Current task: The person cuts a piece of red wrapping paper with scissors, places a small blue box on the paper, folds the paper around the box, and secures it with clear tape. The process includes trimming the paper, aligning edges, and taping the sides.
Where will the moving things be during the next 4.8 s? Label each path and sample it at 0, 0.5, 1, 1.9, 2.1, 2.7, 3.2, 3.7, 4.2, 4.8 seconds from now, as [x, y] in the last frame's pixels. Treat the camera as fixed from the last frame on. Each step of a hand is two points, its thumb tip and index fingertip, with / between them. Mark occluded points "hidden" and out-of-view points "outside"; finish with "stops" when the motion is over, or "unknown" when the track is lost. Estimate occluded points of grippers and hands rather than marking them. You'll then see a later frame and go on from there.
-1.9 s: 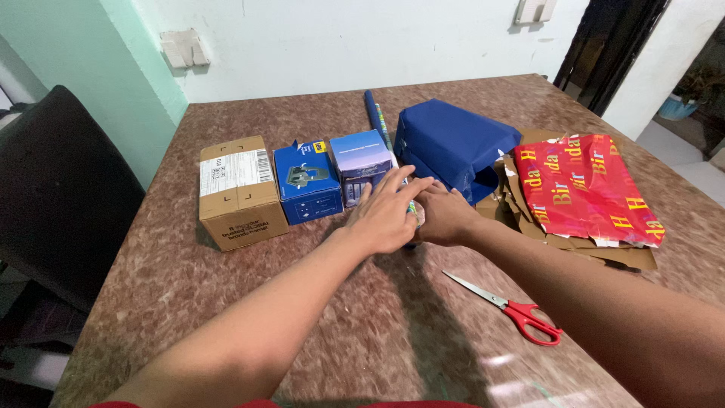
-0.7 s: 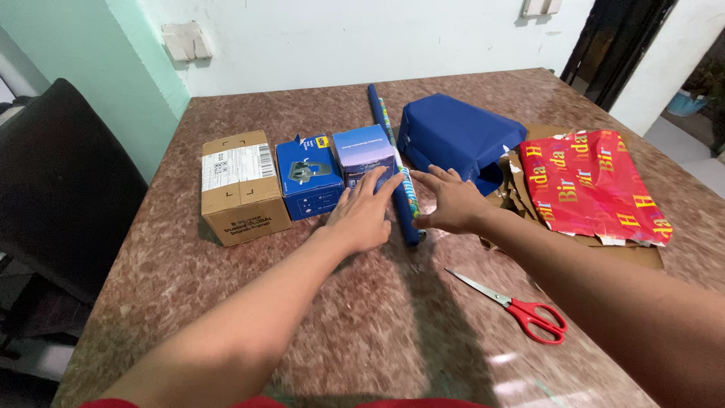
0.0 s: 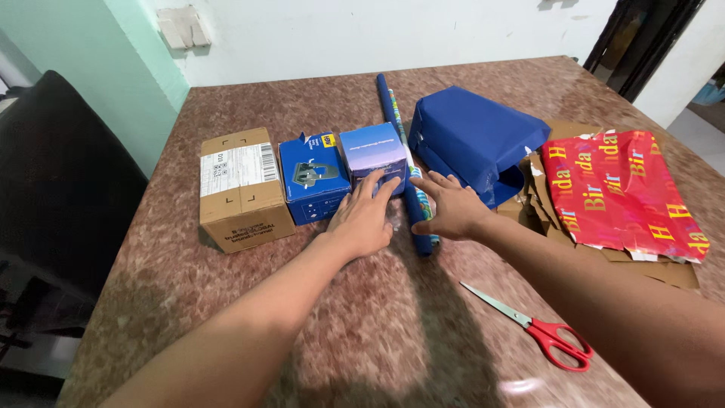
light blue and purple box: [373, 155] [374, 160] [376, 156] [393, 205] [396, 207] [410, 224] [398, 234] stops
torn brown paper sheets: [629, 265] [629, 265] [629, 265] [629, 265] [629, 265] [629, 265] [629, 265] [629, 265] [629, 265] [604, 271]
left hand: [385, 230]/[394, 178] [379, 198]/[362, 158] [383, 179]/[341, 143] [396, 227]/[353, 180] [397, 235]/[362, 190] [399, 228]/[390, 199] [475, 222]/[486, 221] [538, 228]/[546, 229] [564, 233]/[570, 232] [547, 232]/[557, 228]
right hand: [416, 234]/[412, 178] [407, 202]/[420, 164] [402, 172]/[412, 160] [429, 219]/[429, 204] [435, 224]/[435, 207] [454, 232]/[442, 209] [503, 232]/[494, 218] [561, 234]/[551, 219] [609, 248]/[624, 228] [653, 245]/[669, 250]

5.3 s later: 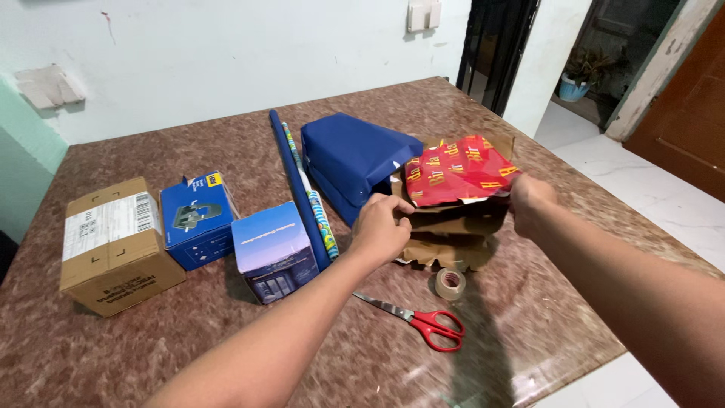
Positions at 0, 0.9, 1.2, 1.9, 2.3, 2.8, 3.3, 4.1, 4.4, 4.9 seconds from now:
red birthday wrapping paper: [458, 171] [456, 193] [458, 165] [488, 60] [384, 102] [321, 148] [342, 210] [328, 230] [332, 228] [335, 232]
torn brown paper sheets: [455, 219] [503, 178] [503, 178] [444, 196] [367, 224] stops
left hand: [404, 221]/[408, 213] [424, 218]/[423, 219] [435, 191]/[436, 192] [414, 224]/[399, 198] [350, 178]/[349, 193] [299, 198]/[268, 171] [326, 233]/[326, 207] [325, 183]/[322, 173] [328, 191]/[322, 177] [323, 203]/[316, 187]
right hand: [507, 184]/[511, 187] [490, 241]/[545, 215] [433, 236]/[451, 168] [547, 65]/[546, 45] [448, 115]/[449, 97] [407, 161]/[406, 164] [346, 187]/[372, 140] [334, 181]/[329, 147] [336, 181]/[340, 175] [345, 177]/[352, 187]

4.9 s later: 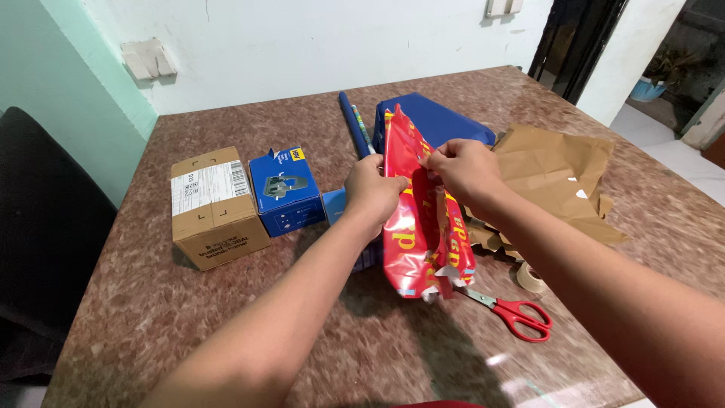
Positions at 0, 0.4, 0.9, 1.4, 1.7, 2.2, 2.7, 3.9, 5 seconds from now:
red birthday wrapping paper: [420, 210] [412, 212] [407, 210] [412, 211] [417, 214] [418, 217] [414, 225] [425, 218] [433, 231]
left hand: [406, 181]/[399, 166] [388, 189]/[381, 177] [391, 159]/[386, 174] [394, 156]/[387, 168] [403, 158]/[401, 167] [402, 167]/[402, 179] [400, 173]/[398, 181] [400, 170]/[393, 173] [402, 171]/[405, 175]
right hand: [429, 159]/[433, 169] [441, 156]/[437, 164] [413, 170]/[414, 174] [398, 190]/[409, 179] [399, 180]/[417, 177] [411, 180]/[417, 187] [408, 186]/[403, 184] [417, 188]/[410, 178] [414, 193]/[410, 184]

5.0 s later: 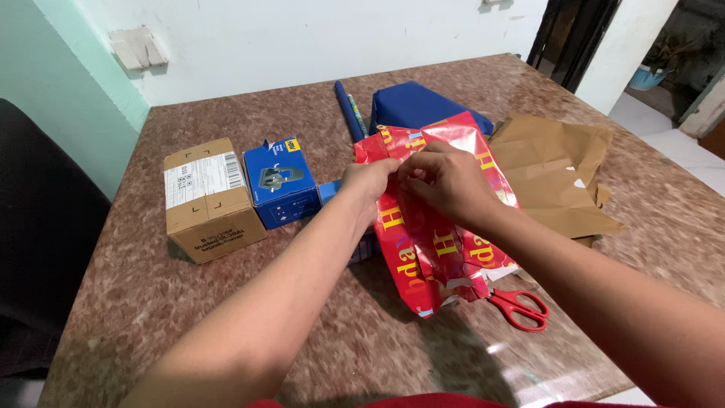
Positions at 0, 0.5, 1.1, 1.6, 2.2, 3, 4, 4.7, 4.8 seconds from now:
red birthday wrapping paper: [428, 221] [432, 232] [418, 210] [440, 222] [442, 233] [440, 234] [429, 242] stops
left hand: [397, 162]/[400, 166] [399, 170]/[395, 176] [392, 162]/[389, 172] [426, 181]/[428, 174] [415, 197]/[408, 176] [416, 169]/[408, 150] [396, 151]/[389, 166] [416, 156]/[399, 169] [414, 157]/[401, 168]
right hand: [410, 183]/[405, 174] [420, 185]/[413, 182] [467, 161]/[479, 154] [422, 162]/[451, 141] [434, 165]/[436, 131] [433, 149]/[435, 148] [416, 161]/[413, 169] stops

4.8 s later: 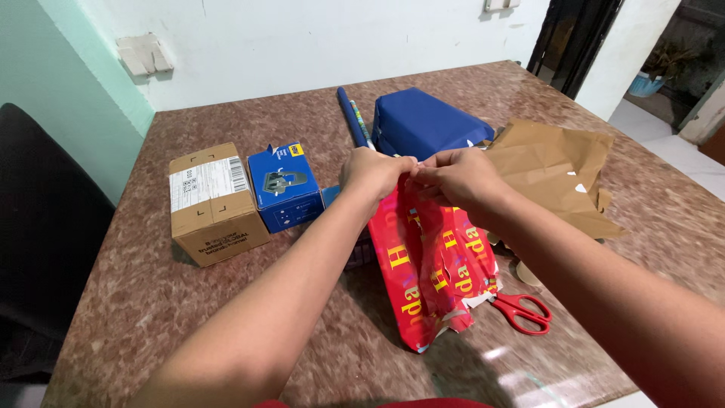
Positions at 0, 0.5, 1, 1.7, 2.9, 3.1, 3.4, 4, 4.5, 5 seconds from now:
red birthday wrapping paper: [432, 252] [436, 263] [433, 265] [418, 244] [444, 253] [443, 253] [441, 252] [441, 246] [454, 247] [458, 236]
left hand: [414, 163]/[402, 174] [407, 171]/[393, 181] [399, 178]/[380, 183] [375, 173]/[362, 183] [402, 168]/[396, 180] [401, 167]/[394, 179] [400, 167]/[394, 177] [406, 162]/[402, 172] [430, 179]/[437, 161] [422, 161]/[417, 141]
right hand: [418, 169]/[417, 178] [419, 184]/[417, 191] [417, 191]/[415, 199] [425, 199]/[429, 205] [509, 193]/[512, 196] [508, 192]/[525, 196] [481, 186]/[472, 198] [500, 171]/[498, 188] [435, 182]/[453, 163] [479, 151]/[477, 135]

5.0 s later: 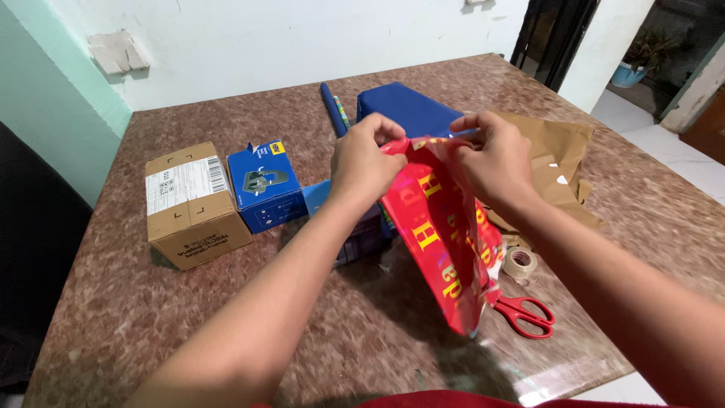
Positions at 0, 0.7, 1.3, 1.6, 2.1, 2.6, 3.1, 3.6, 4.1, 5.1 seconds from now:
red birthday wrapping paper: [442, 230] [428, 219] [424, 227] [422, 227] [418, 229] [417, 234] [413, 246] [432, 251] [431, 251] [413, 261]
left hand: [404, 157]/[398, 137] [412, 167]/[406, 137] [409, 163]/[409, 164] [410, 157]/[401, 151] [402, 159]/[390, 163] [391, 169]/[379, 164] [416, 142]/[411, 140] [397, 148]/[398, 147] [388, 139]/[394, 132] [422, 177]/[410, 164]
right hand: [460, 146]/[458, 129] [435, 149]/[428, 133] [458, 144]/[449, 135] [460, 136]/[452, 131] [464, 142]/[455, 137] [464, 139]/[467, 139] [433, 140]/[433, 146] [425, 175]/[425, 169] [429, 174]/[423, 163] [421, 163]/[416, 165]

